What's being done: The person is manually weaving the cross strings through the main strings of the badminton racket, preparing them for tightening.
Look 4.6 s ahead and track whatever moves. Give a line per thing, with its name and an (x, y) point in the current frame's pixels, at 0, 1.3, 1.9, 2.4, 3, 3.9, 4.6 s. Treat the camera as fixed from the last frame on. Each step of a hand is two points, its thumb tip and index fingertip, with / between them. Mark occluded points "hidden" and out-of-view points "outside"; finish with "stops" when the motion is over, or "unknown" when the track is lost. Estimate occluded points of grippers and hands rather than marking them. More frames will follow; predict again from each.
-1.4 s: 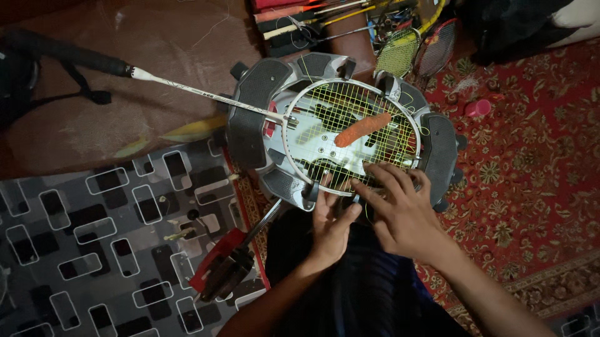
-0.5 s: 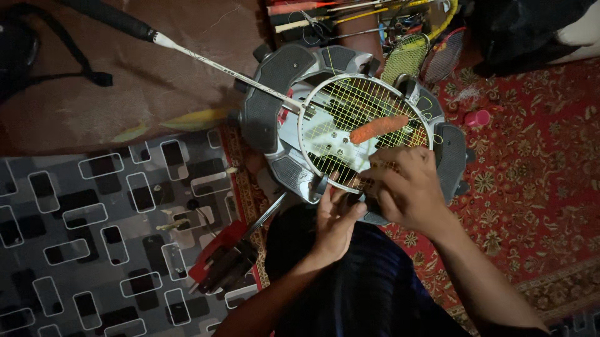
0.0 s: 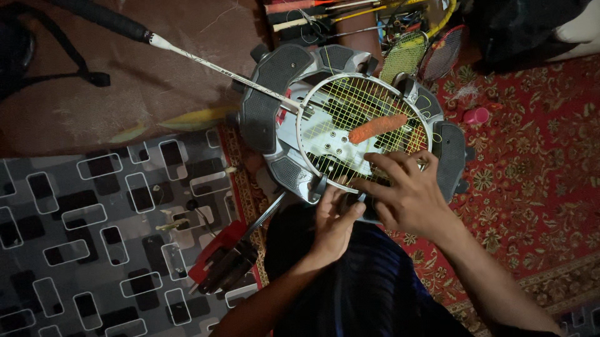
yellow racket string: (354, 183) (360, 176) (354, 176) (346, 180) (369, 177) (358, 184) (347, 180)
left hand: (365, 212)/(349, 185) (369, 210)/(357, 182) (329, 211)/(330, 186) (323, 185)/(327, 182) (330, 194)/(337, 186) (340, 199)/(351, 185) (344, 201)/(350, 183)
right hand: (383, 199)/(357, 186) (367, 173)/(358, 168) (370, 189)/(354, 176) (351, 176)/(353, 179) (381, 180)/(377, 179) (375, 196)/(365, 187) (367, 201)/(347, 184)

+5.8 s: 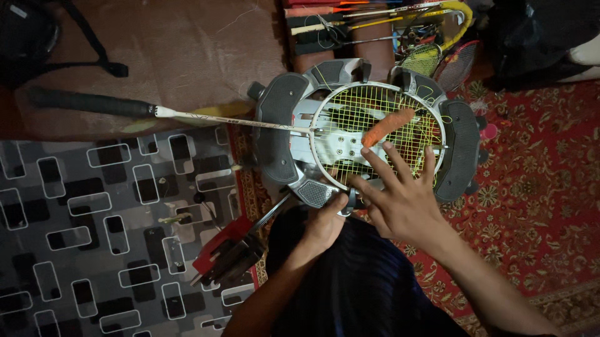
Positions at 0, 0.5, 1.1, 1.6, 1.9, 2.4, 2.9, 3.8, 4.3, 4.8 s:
yellow racket string: (349, 180) (344, 177) (336, 174) (336, 170) (330, 170) (351, 157) (340, 164) (336, 168) stops
left hand: (347, 201)/(339, 175) (349, 198)/(333, 171) (330, 188)/(324, 169) (328, 185)/(319, 175) (331, 186)/(321, 175) (331, 188)/(322, 173) (330, 185)/(322, 164) (336, 191)/(325, 169) (333, 191)/(323, 172) (334, 191)/(323, 174)
right hand: (367, 203)/(350, 182) (370, 207)/(346, 183) (365, 201)/(336, 179) (361, 194)/(340, 176) (336, 183)/(332, 179) (359, 166)/(353, 167) (349, 175)/(342, 174) (347, 181)/(341, 154) (356, 193)/(343, 165) (353, 188)/(346, 174)

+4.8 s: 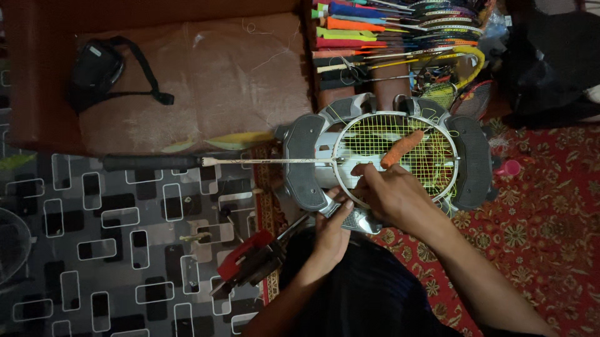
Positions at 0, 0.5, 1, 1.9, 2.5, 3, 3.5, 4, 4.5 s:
yellow racket string: (353, 185) (351, 185) (349, 181) (343, 180) (345, 181) (348, 181) (350, 183) (351, 177) (345, 169)
left hand: (353, 208)/(344, 192) (356, 208)/(346, 190) (355, 208)/(346, 191) (356, 206)/(346, 188) (356, 205)/(346, 190) (355, 206)/(344, 192) (355, 207)/(343, 192) (333, 205)/(323, 190) (324, 191)/(312, 187)
right hand: (371, 203)/(365, 189) (373, 211)/(366, 195) (377, 203)/(361, 194) (373, 202)/(349, 182) (367, 194)/(349, 181) (370, 192)/(347, 180) (359, 204)/(352, 185) (367, 197)/(352, 192) (360, 194)/(347, 177)

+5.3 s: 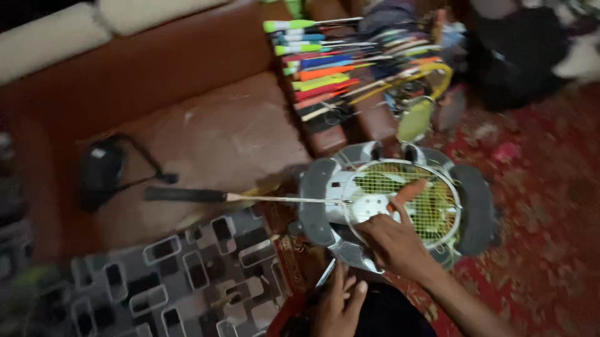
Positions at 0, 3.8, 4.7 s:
white badminton racket: (392, 205) hidden (367, 211)
grey stringing machine turntable: (392, 209) hidden (368, 215)
pink-handled cutting pliers: hidden (483, 86) (480, 188)
yellow racket string: (356, 227) hidden (379, 275)
right hand: (366, 239)/(358, 235) (485, 98)/(491, 89) (483, 173)/(474, 179)

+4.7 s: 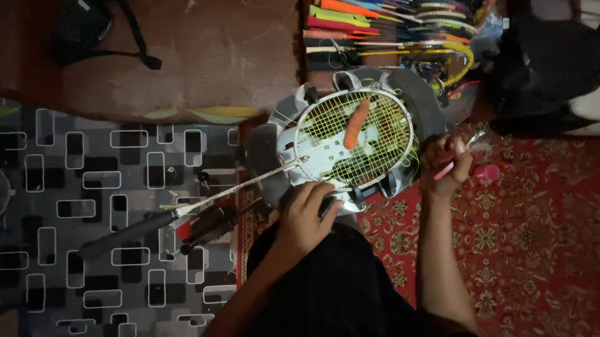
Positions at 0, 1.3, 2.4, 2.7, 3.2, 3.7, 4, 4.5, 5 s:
white badminton racket: (345, 142) (358, 153) stops
grey stringing machine turntable: (344, 148) (357, 160) stops
pink-handled cutting pliers: (454, 161) (352, 177) (373, 172) (450, 172) (448, 180) stops
yellow racket string: (328, 188) (340, 163) (338, 166) (322, 172) (326, 168) (319, 162) (326, 164) (320, 166) (318, 166)
left hand: (343, 207)/(337, 192) (339, 173)/(340, 165) (328, 169)/(332, 163) (317, 173)/(314, 167) (322, 169)/(318, 165) (318, 166)/(317, 161) (303, 176)/(304, 170) (287, 174)/(307, 166) (287, 173)/(310, 164)
right hand: (463, 148)/(453, 154) (356, 199)/(342, 173) (369, 187)/(367, 179) (439, 175)/(459, 164) (337, 180)/(343, 154) (322, 167)/(319, 163) (328, 168)/(329, 165) (324, 169)/(327, 170) (323, 171)/(325, 171)

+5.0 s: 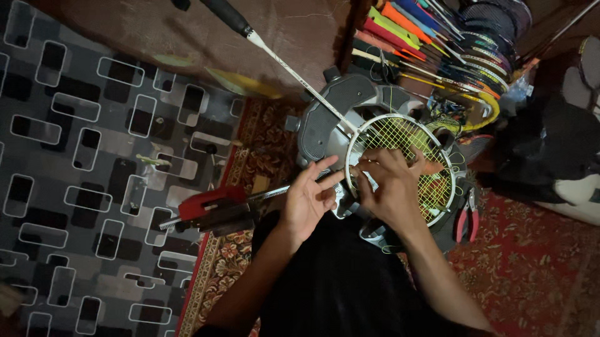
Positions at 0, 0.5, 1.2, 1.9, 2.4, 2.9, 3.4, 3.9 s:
pink-handled cutting pliers: (468, 216) (468, 216) (468, 216) (476, 215) (489, 213) (505, 203) stops
yellow racket string: (352, 171) (352, 170) (349, 168) (317, 177) (260, 161) (440, 227) (449, 223) (471, 235)
left hand: (313, 169)/(336, 162) (315, 169)/(338, 163) (345, 178)/(345, 171) (328, 188)/(305, 197) (266, 171)/(247, 162) (337, 189)/(334, 177) (320, 196)/(325, 195) (315, 197)/(322, 196)
right hand: (356, 179)/(358, 178) (359, 177)/(357, 176) (362, 176)/(359, 172) (485, 234)/(491, 233) (497, 238)/(501, 234) (429, 237)/(435, 231) (442, 232)/(447, 227) (478, 243)/(482, 241)

